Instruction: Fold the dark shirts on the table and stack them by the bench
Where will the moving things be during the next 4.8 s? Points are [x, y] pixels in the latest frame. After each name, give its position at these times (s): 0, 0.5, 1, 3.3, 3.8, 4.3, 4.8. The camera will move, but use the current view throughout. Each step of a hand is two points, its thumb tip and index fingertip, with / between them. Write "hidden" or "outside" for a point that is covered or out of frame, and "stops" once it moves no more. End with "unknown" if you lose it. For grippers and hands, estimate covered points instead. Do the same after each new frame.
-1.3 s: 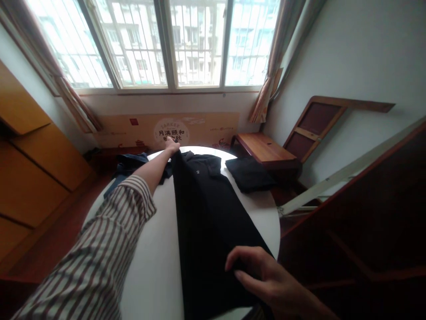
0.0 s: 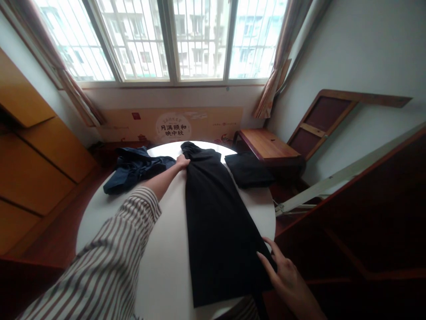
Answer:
black polo shirt: [216, 216] [214, 214] [214, 213] [204, 182] [203, 182] [202, 187] [199, 195]
left hand: [191, 161]/[188, 160] [195, 181]/[199, 177] [179, 272]/[194, 263] [187, 161]/[178, 160] [194, 172]/[190, 174] [184, 173]/[177, 161] [184, 179]/[174, 174]
right hand: [260, 251]/[258, 238] [252, 252]/[256, 235] [265, 271]/[250, 253] [218, 170]/[225, 169] unknown

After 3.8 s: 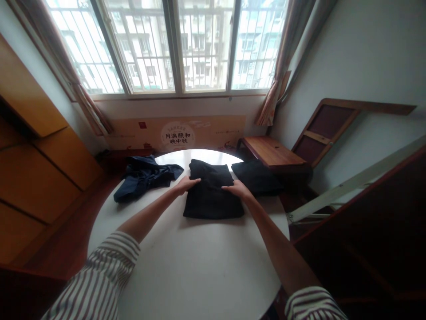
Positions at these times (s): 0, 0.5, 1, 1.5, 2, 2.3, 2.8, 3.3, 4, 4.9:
black polo shirt: [212, 190] [213, 197] [208, 204] [208, 206] [208, 209] [210, 208] [210, 211] [241, 172] [255, 176] [253, 179]
left hand: [203, 181]/[198, 183] [195, 182]/[186, 170] [193, 187]/[183, 182] [188, 205]/[181, 192] [204, 206]/[205, 195] [194, 207]/[187, 192] [193, 209]/[195, 200] [223, 157]/[222, 154] [263, 182]/[258, 171] [238, 199]/[237, 191]

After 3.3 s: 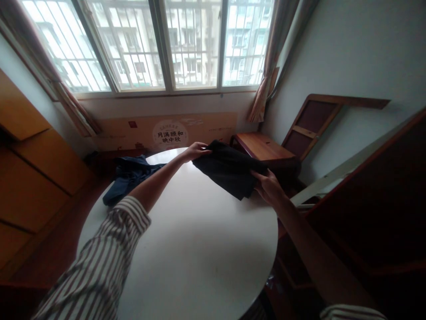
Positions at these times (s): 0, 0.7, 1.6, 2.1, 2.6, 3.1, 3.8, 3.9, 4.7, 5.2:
black polo shirt: [230, 168] [245, 171] [244, 174] [245, 173] [247, 169] [243, 170] stops
navy button-up shirt: [130, 177] [130, 177] [130, 177] [130, 177] [130, 177] [130, 177] [133, 176] [140, 179] [177, 183] [169, 201]
left hand: [213, 153]/[213, 150] [253, 176]/[248, 166] [229, 194]/[228, 186] [230, 166]/[228, 165] [231, 160]/[226, 154] [251, 200]/[251, 186] [168, 182]/[165, 177] [169, 185]/[168, 184] [160, 189]/[163, 183] [149, 175]/[159, 169]
right hand: [250, 171]/[253, 164] [255, 167]/[256, 160] [240, 154]/[248, 153] [247, 161]/[251, 158] [249, 157]/[251, 155] [224, 162]/[226, 157] [200, 192]/[203, 198] [199, 193]/[199, 192] [210, 182]/[213, 185] [210, 180]/[213, 174]

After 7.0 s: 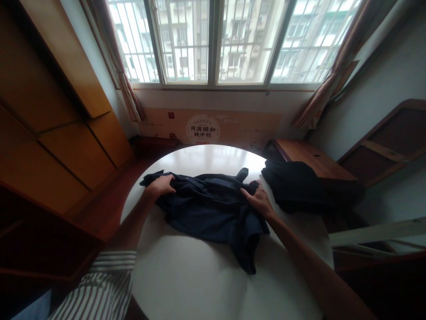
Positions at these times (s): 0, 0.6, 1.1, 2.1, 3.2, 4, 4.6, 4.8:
navy button-up shirt: [210, 208] [209, 228] [209, 231] [207, 235] [214, 227] [213, 222] [213, 238] [214, 231]
left hand: [175, 190]/[175, 182] [201, 192]/[209, 185] [183, 178]/[185, 176] [198, 192]/[203, 186] [195, 183]/[191, 174] [176, 300]/[186, 272] [179, 219]/[185, 226] [196, 192]/[194, 184]
right hand: [243, 188]/[248, 186] [235, 190]/[239, 193] [225, 210]/[226, 211] [238, 214]/[237, 215] [244, 179]/[241, 175] outside/[247, 310] [244, 278]/[233, 270] [219, 204]/[218, 194]

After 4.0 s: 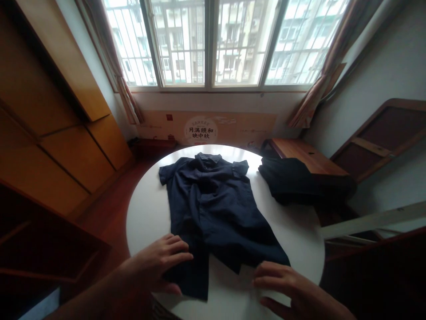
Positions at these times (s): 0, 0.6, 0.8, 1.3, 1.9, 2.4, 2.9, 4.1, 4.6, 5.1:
navy button-up shirt: [214, 213] [215, 226] [215, 223] [213, 202] [213, 194] [213, 193] [210, 193] [208, 198] [209, 201] [210, 213]
left hand: [183, 283]/[191, 259] [184, 211]/[189, 218] [197, 188]/[195, 182] [203, 168]/[199, 163] [183, 170]/[186, 167] [186, 233]/[183, 231] [156, 219]/[154, 211] [166, 221]/[170, 217] [171, 258]/[180, 246] [168, 256]/[167, 272]
right hand: [261, 297]/[246, 288] [243, 257]/[233, 253] [219, 198]/[218, 190] [215, 171]/[216, 164] [242, 214]/[238, 191] [263, 223]/[254, 217] [280, 229]/[269, 222] [251, 217]/[246, 212] [248, 255]/[248, 261] [254, 274]/[250, 279]

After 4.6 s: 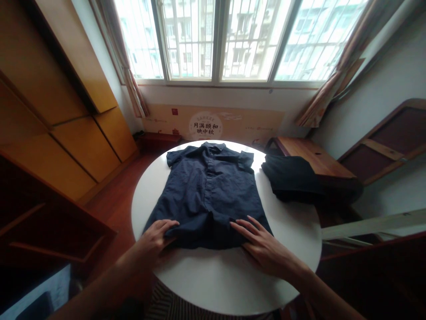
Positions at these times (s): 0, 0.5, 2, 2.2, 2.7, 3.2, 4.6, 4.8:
navy button-up shirt: [210, 194] [211, 203] [210, 205] [211, 203] [210, 202] [209, 204] stops
left hand: [172, 244]/[182, 234] [170, 240]/[168, 255] [169, 155]/[166, 154] [165, 150]/[162, 148] [203, 159]/[200, 154] [203, 159]/[200, 154] [188, 157]/[188, 154] [189, 159]/[188, 154]
right hand: [246, 246]/[245, 251] [250, 261]/[245, 265] [190, 223]/[183, 208] [190, 226]/[182, 210] [188, 237]/[181, 214] [236, 163]/[238, 163] unknown

